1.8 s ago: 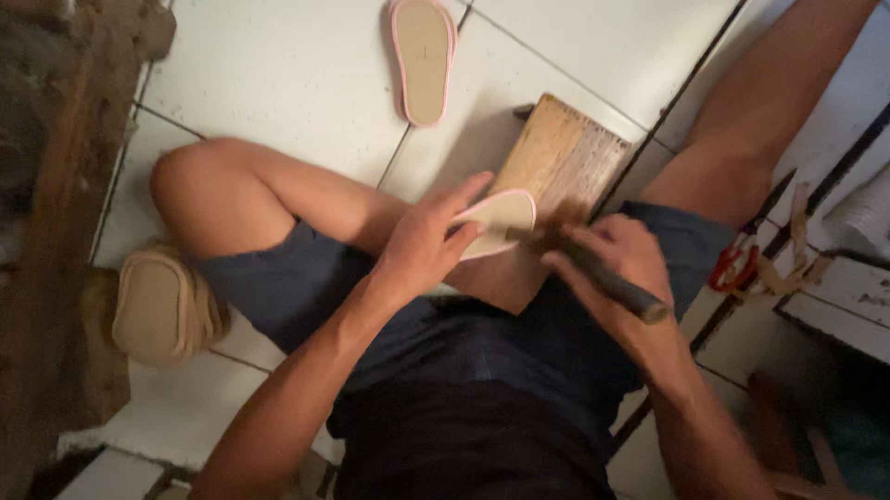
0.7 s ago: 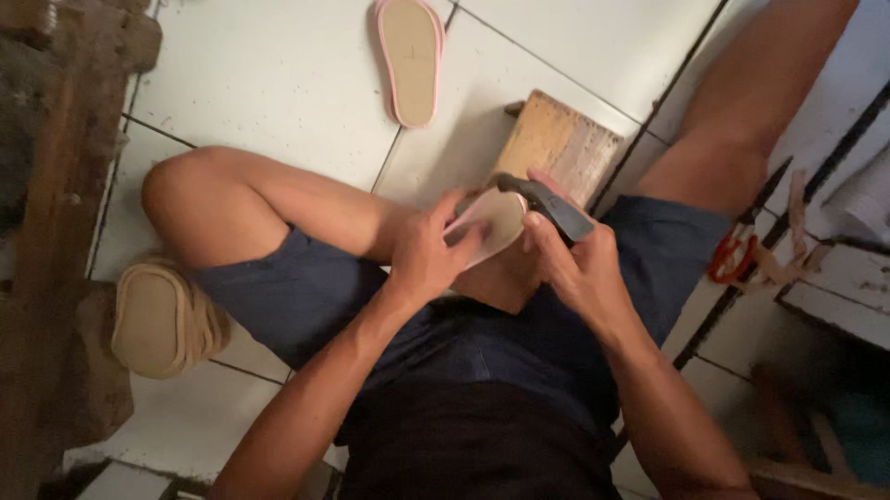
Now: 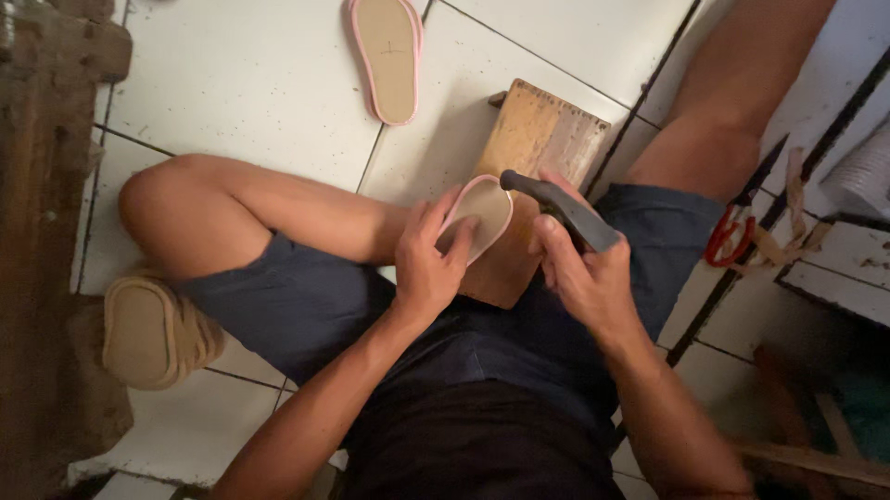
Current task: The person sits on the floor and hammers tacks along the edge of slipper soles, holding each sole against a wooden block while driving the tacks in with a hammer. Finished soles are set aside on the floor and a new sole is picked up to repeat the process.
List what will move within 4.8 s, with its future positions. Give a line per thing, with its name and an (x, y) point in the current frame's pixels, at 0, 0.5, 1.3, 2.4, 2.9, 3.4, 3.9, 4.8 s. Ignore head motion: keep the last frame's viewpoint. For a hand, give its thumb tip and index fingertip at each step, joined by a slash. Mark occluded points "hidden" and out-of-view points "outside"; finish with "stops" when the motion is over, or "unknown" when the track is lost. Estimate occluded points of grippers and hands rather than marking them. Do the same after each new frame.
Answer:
hammer: (559, 211) (564, 255) (569, 229) (533, 267) (525, 223) (535, 205) (599, 206) (462, 102)
pink-edged slipper sole: (474, 221) (473, 219) (452, 188) (391, 54) stops
pink-edged slipper sole: (138, 333) (138, 333) (138, 333) (138, 333) (143, 319) (147, 306) (404, 199) (475, 206)
left hand: (470, 220)/(457, 188) (470, 218)/(459, 183) (450, 198)/(440, 169) (346, 77)/(284, 38) (118, 259)/(85, 237) (179, 325)/(99, 298) (413, 246)/(376, 180) (469, 194)/(460, 177)
right hand: (543, 221)/(543, 179) (541, 263)/(545, 218) (551, 238)/(549, 196) (535, 261)/(530, 211) (506, 248)/(503, 213) (501, 225)/(502, 194) (565, 204)/(556, 188) (483, 151)/(504, 136)

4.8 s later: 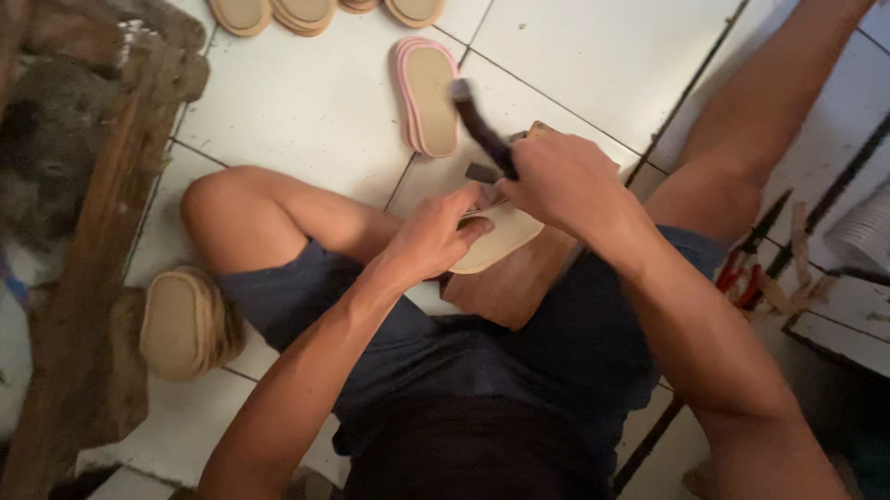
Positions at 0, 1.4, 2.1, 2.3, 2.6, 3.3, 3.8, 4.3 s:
hammer: (489, 143) (544, 196) (538, 222) (535, 198) (545, 201) (545, 213) (543, 199) (535, 212)
pink-edged slipper sole: (494, 236) (502, 247) (499, 257) (503, 256) (505, 263) (496, 275) (486, 276) (483, 277)
left hand: (489, 225)/(482, 209) (485, 242)/(477, 225) (485, 233)/(476, 219) (487, 231)/(481, 222) (484, 238)/(476, 227) (483, 240)/(477, 224) (485, 237)/(477, 226) (485, 232)/(477, 225)
right hand: (505, 187)/(525, 175) (525, 227)/(559, 229) (522, 242)/(552, 231) (517, 236)/(549, 235) (520, 239)/(559, 247) (522, 245)/(554, 238) (520, 236)/(552, 233) (517, 237)/(547, 230)

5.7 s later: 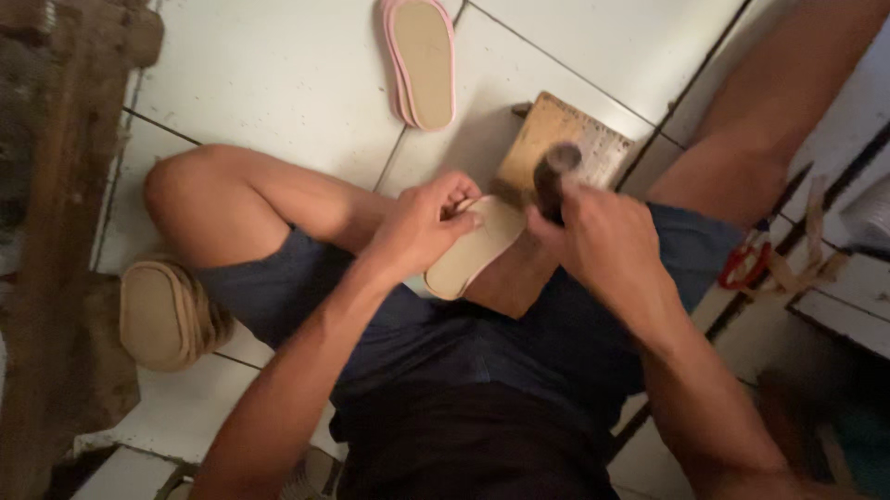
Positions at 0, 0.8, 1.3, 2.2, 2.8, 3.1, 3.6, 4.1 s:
hammer: (549, 183) (543, 185) (532, 163) (523, 182) (533, 209) (532, 208) (540, 202) (544, 177)
pink-edged slipper sole: (473, 247) (472, 238) (482, 229) (489, 227) (491, 232) (492, 228) (502, 238) (507, 243)
right hand: (528, 215)/(560, 209) (528, 215)/(553, 205) (519, 201)/(551, 197) (515, 204)/(542, 193) (524, 229)/(558, 222) (518, 220)/(539, 214) (523, 229)/(556, 228) (522, 213)/(554, 213)

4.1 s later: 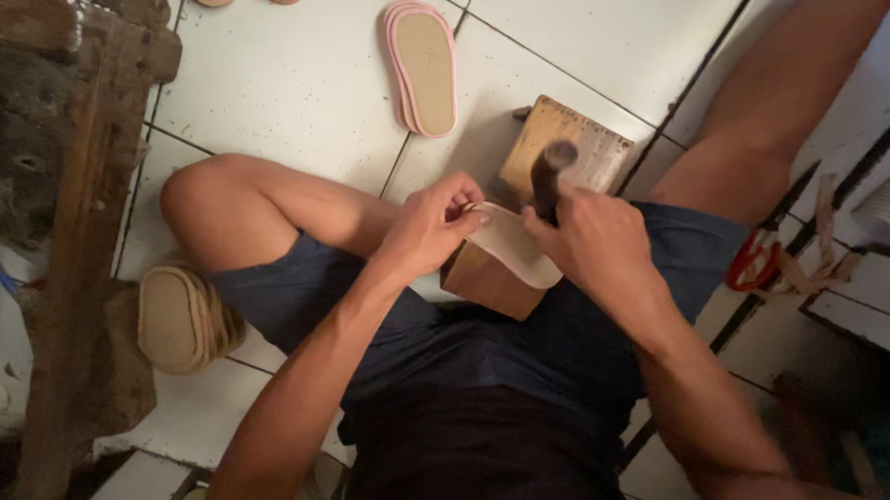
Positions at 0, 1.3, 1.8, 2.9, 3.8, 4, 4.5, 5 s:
hammer: (547, 181) (539, 169) (537, 183) (532, 174) (605, 258) (585, 263) (557, 229) (570, 240)
pink-edged slipper sole: (512, 246) (479, 258) (465, 256) (472, 238) (489, 239) stops
left hand: (485, 220)/(473, 207) (483, 217)/(475, 208) (485, 210)/(477, 204) (482, 225)/(475, 211) (482, 241)/(499, 204) (477, 246)/(482, 222) (489, 232)/(471, 195) (483, 234)/(476, 204)
right hand: (525, 216)/(557, 215) (521, 210)/(552, 204) (516, 216)/(545, 210) (525, 210)/(549, 195) (571, 261)/(580, 219) (592, 286)/(582, 252) (540, 245)/(550, 206) (560, 264)/(557, 246)

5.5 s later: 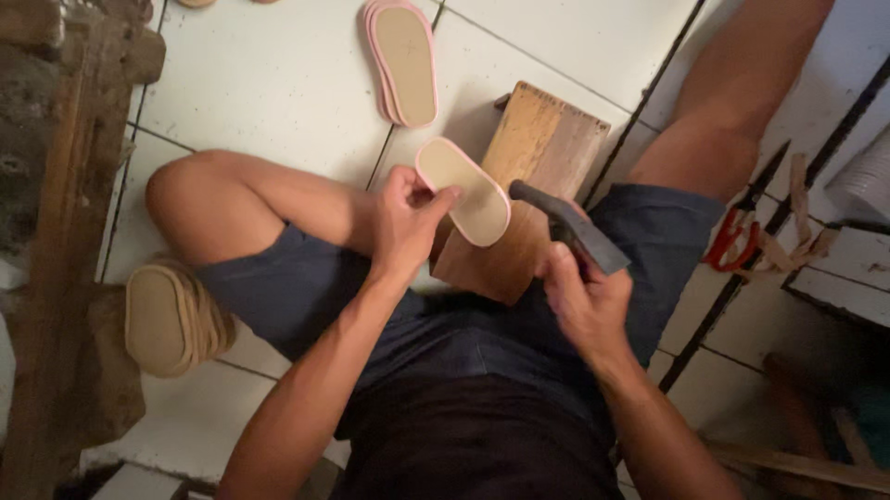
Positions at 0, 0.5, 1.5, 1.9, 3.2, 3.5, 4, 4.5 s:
hammer: (572, 228) (560, 230) (554, 261) (551, 244) (528, 225) (545, 216) (531, 197) (533, 195)
pink-edged slipper sole: (463, 192) (468, 209) (473, 244) (421, 194) (363, 38) (363, 53) stops
tan slipper sole: (156, 321) (156, 321) (156, 321) (156, 321) (156, 321) (156, 321) (153, 294) (119, 298)
left hand: (459, 188)/(437, 179) (474, 214)/(471, 175) (483, 223)/(446, 236) (423, 199)/(402, 199) (390, 82)/(321, 15) (228, 181)/(174, 150) (206, 302)/(124, 283) (181, 301)/(84, 281)
right hand: (551, 249)/(551, 212) (544, 243)/(533, 250) (540, 276)/(532, 261) (545, 266)/(529, 284) (542, 229)/(507, 210) (505, 228)/(506, 198) (488, 211)/(495, 181) (492, 207)/(496, 185)

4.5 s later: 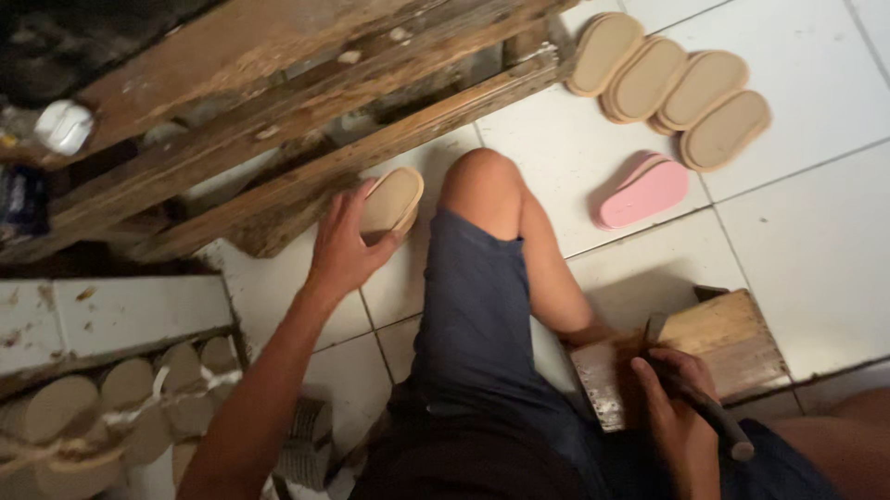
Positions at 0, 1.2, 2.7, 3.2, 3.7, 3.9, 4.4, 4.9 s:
hammer: (684, 387) (733, 333) (678, 369) (686, 367) (698, 353) (681, 367) (691, 366) (695, 357)
tan slipper sole: (387, 204) (632, 349) (630, 361) (631, 366) (634, 373) (626, 371) (619, 381) (607, 378)
left hand: (400, 234)/(374, 178) (622, 339)/(629, 325) (627, 344)/(622, 332) (619, 347)/(620, 332) (626, 345)/(623, 332) (631, 344)/(625, 329) (623, 345)/(625, 328) (619, 347)/(618, 334)
right hand: (642, 367)/(656, 355) (694, 345)/(718, 343) (661, 375)/(682, 391) (660, 373)/(681, 396) (658, 368)/(679, 397) (653, 373)/(677, 389) (656, 374)/(678, 398) (657, 368)/(681, 381)

